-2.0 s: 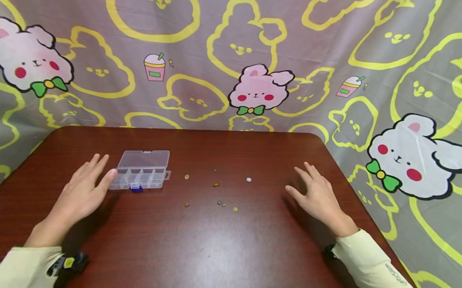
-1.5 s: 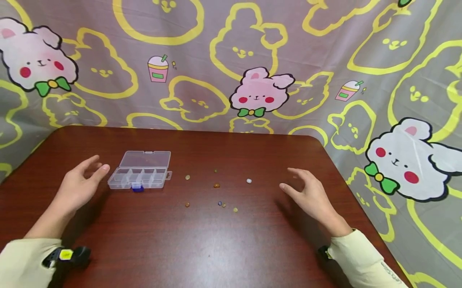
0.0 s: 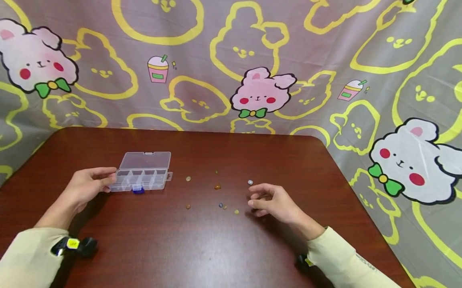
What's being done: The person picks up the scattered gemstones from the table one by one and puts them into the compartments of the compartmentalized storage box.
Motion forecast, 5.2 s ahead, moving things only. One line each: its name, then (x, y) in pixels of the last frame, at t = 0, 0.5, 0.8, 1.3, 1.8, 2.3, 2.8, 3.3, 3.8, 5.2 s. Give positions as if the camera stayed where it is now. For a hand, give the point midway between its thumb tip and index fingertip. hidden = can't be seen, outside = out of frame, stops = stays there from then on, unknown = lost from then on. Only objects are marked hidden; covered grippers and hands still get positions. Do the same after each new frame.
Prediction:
round yellow gemstone: (237, 211) (237, 211) (237, 211) (237, 211) (237, 211) (237, 211) (237, 211) (236, 212) (236, 213) (224, 201)
right hand: (249, 199) (243, 204) (243, 206) (241, 206) (238, 209) (235, 212) (234, 213) (235, 214) (236, 215) (223, 204)

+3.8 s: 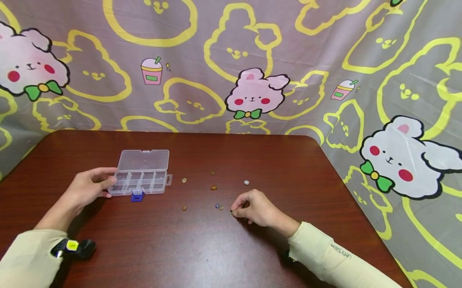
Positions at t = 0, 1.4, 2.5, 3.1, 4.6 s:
round yellow gemstone: (232, 212) (220, 201) (196, 186) (185, 181) (158, 172)
right hand: (232, 214) (219, 204) (195, 189) (184, 183) (156, 175)

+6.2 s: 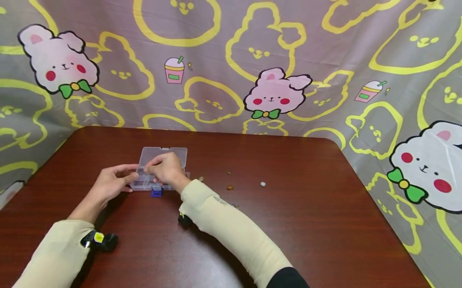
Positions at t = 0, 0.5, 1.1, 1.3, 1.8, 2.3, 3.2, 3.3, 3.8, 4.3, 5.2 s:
right hand: (144, 170) (143, 171) (143, 171) (144, 171) (154, 170) (171, 172) (208, 194) (213, 197) (234, 211) stops

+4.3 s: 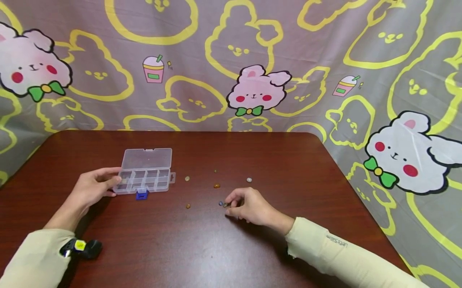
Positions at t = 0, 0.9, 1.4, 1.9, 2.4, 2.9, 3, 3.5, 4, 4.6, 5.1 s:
tiny amber gemstone: (225, 206) (224, 206) (224, 205) (225, 206) (224, 207) (224, 205) (223, 204) (215, 205) (206, 201) (193, 193) (183, 185)
right hand: (226, 210) (224, 209) (223, 210) (224, 211) (225, 210) (224, 208) (223, 208) (215, 207) (206, 204) (192, 196) (182, 188)

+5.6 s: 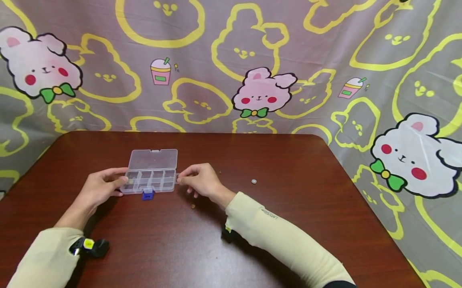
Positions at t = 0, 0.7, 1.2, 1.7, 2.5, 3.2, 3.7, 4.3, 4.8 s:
tiny amber gemstone: (178, 178) (163, 172) (151, 171) (143, 172) (142, 172) hidden hidden hidden hidden
right hand: (177, 182) (161, 175) (150, 173) (141, 174) (141, 174) (143, 173) (154, 173) (175, 181) (198, 194)

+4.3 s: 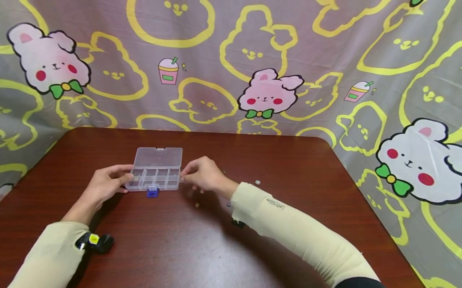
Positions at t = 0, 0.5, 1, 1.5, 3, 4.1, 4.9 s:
right hand: (180, 180) (202, 193) (224, 208) (229, 210) stops

